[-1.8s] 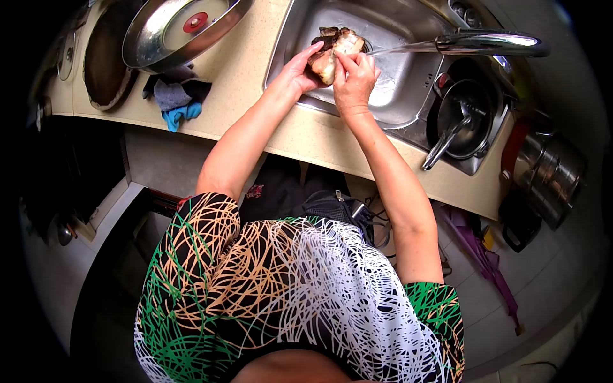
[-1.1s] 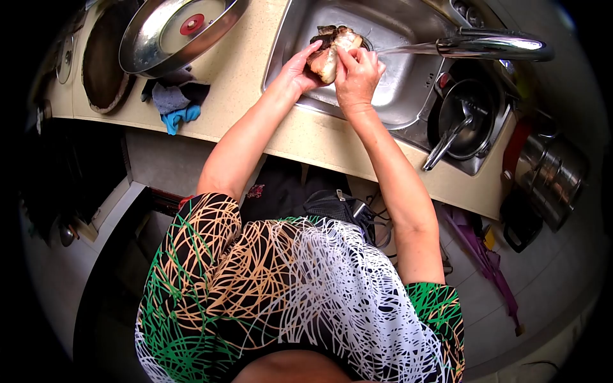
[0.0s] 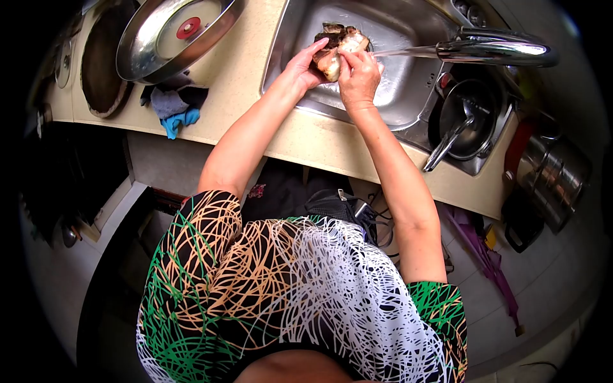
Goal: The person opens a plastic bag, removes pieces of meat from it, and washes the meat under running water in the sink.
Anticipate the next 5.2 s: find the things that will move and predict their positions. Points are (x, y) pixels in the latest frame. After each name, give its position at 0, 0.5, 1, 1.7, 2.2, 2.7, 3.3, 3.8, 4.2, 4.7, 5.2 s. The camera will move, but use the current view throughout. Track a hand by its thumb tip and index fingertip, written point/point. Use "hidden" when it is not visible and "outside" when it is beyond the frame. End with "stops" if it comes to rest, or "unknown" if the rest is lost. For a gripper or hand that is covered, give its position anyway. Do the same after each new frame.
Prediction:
thick chunk of cured meat: (339, 49) (342, 49) (349, 58) (346, 57) (349, 53) (349, 56) (352, 54) (347, 59) (350, 59) (367, 58) (372, 62)
left hand: (328, 40)/(335, 42) (333, 41)/(341, 47) (341, 46)/(347, 52) (336, 47)/(346, 53) (335, 44)/(345, 47) (338, 46)/(351, 51) (342, 47)/(350, 52) (338, 49)/(348, 54) (337, 51)/(344, 53) (365, 60)/(364, 55) (380, 81)/(356, 51)
right hand: (343, 59)/(341, 53) (341, 60)/(341, 58) (357, 47)/(372, 46) (341, 60)/(358, 58) (342, 67)/(356, 61) (362, 49)/(355, 55) (348, 51)/(359, 51) (357, 44)/(353, 49) (345, 72)/(358, 51) (368, 48)/(376, 49) (398, 43)/(373, 44)

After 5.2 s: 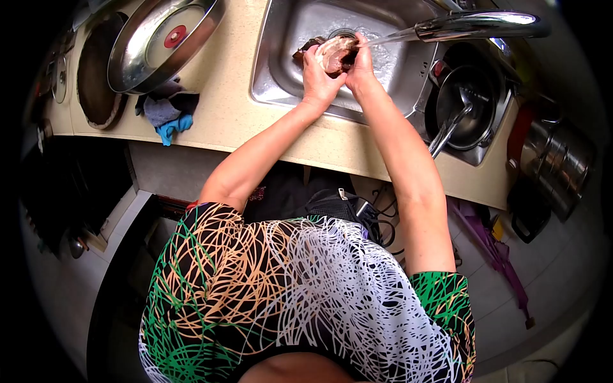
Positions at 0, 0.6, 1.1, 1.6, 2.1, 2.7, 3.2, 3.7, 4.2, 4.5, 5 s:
thick chunk of cured meat: (337, 55) (347, 63) (309, 59) (305, 58) (322, 57) (320, 70) (331, 57) (361, 46) (290, 62) (342, 57) (342, 57)
flat brown slab of cured meat: (304, 52) (304, 52) (304, 52) (304, 52) (304, 52) (304, 52) (304, 52) (282, 41) (267, 50) (285, 46) (305, 41)
left hand: (348, 72)/(318, 46) (343, 44)/(351, 37) (317, 34)/(330, 43) (294, 32)/(305, 34) (329, 66)/(320, 32) (333, 51)/(331, 39) (318, 33)/(320, 39) (323, 54)/(321, 30) (278, 56)/(270, 38) (290, 34)/(302, 34) (309, 32)/(321, 36)
right hand: (361, 31)/(336, 36) (348, 49)/(337, 47) (338, 49)/(320, 54) (322, 52)/(324, 51) (346, 45)/(339, 51) (339, 47)/(338, 62) (332, 41)/(345, 57) (353, 52)/(381, 50) (314, 68)/(336, 45) (291, 47)/(310, 29) (306, 24)/(317, 20)

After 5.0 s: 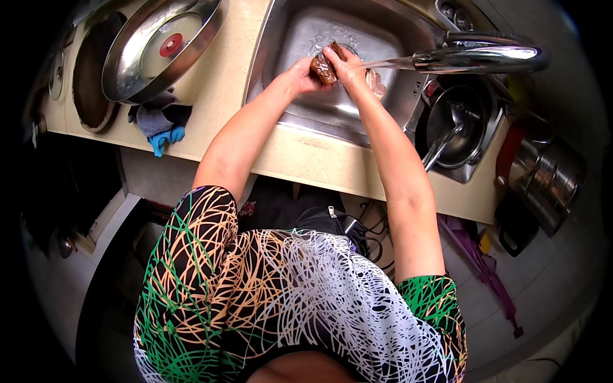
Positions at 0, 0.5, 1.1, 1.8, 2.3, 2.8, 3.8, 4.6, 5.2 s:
flat brown slab of cured meat: (326, 66) (307, 70) (326, 64) (328, 69) (326, 66) (314, 77) (325, 87) (316, 79) (326, 74)
left hand: (325, 56)/(335, 61) (309, 55)/(322, 58) (324, 60)/(337, 63) (324, 53)/(322, 48) (326, 62)/(331, 47) (315, 55)/(315, 59) (332, 75)/(328, 84) (308, 59)/(321, 73) (323, 68)/(330, 63)
right hand: (326, 50)/(334, 46) (310, 77)/(324, 50) (321, 60)/(338, 57) (336, 63)/(334, 57) (337, 68)/(324, 67) (324, 73)/(315, 73) (336, 70)/(328, 83) (324, 77)/(334, 78) (337, 74)/(336, 74)

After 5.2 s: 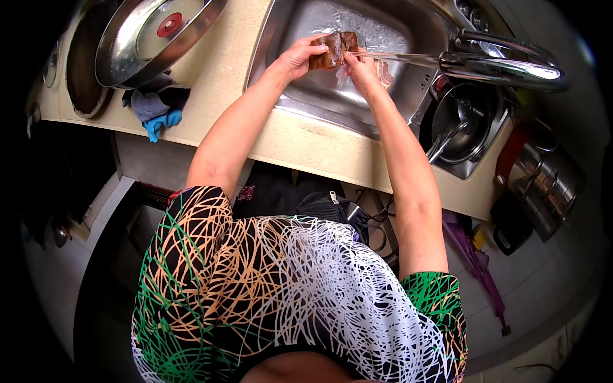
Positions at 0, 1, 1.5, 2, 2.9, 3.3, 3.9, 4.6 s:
thick chunk of cured meat: (383, 74) (383, 74) (383, 74) (383, 74) (383, 74) (383, 74) (383, 74) (371, 66)
flat brown slab of cured meat: (331, 51) (331, 45) (330, 44) (326, 48) (329, 69) (351, 57) (364, 48) (322, 52)
left hand: (329, 43)/(336, 39) (319, 39)/(331, 29) (318, 38)/(330, 29) (313, 40)/(324, 36) (333, 50)/(345, 61) (348, 36)/(360, 44) (370, 36)/(358, 37) (328, 40)/(317, 29)
right hand: (343, 50)/(342, 51) (342, 44)/(342, 51) (344, 47)/(343, 49) (339, 51)/(337, 49) (340, 45)/(336, 44) (359, 30)/(360, 36) (370, 39)/(355, 45) (373, 67)/(392, 56)

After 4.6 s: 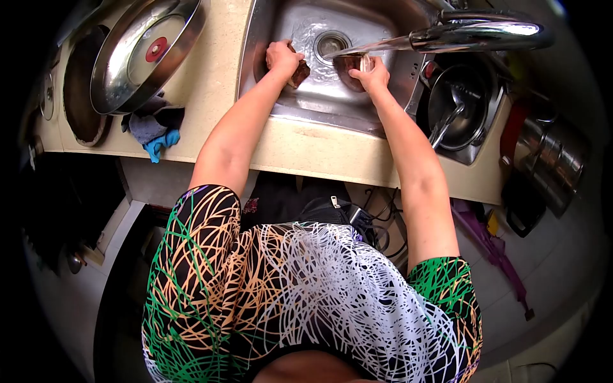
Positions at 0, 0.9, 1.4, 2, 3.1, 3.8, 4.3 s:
thick chunk of cured meat: (352, 70) (335, 78) (337, 76) (333, 75) (336, 62) (342, 59) (348, 69)
flat brown slab of cured meat: (295, 69) (309, 88) stops
left hand: (303, 54)/(291, 44) (344, 64)/(334, 64) (332, 69)/(337, 62) (331, 70)/(336, 65) (335, 68)/(342, 48) (343, 75)/(342, 43) (339, 71)/(344, 56)
right hand: (350, 73)/(369, 59) (337, 89)/(341, 62) (345, 93)/(348, 66) (338, 93)/(343, 66) (342, 77)/(348, 53) (361, 46)/(357, 47) (352, 56)/(351, 55)

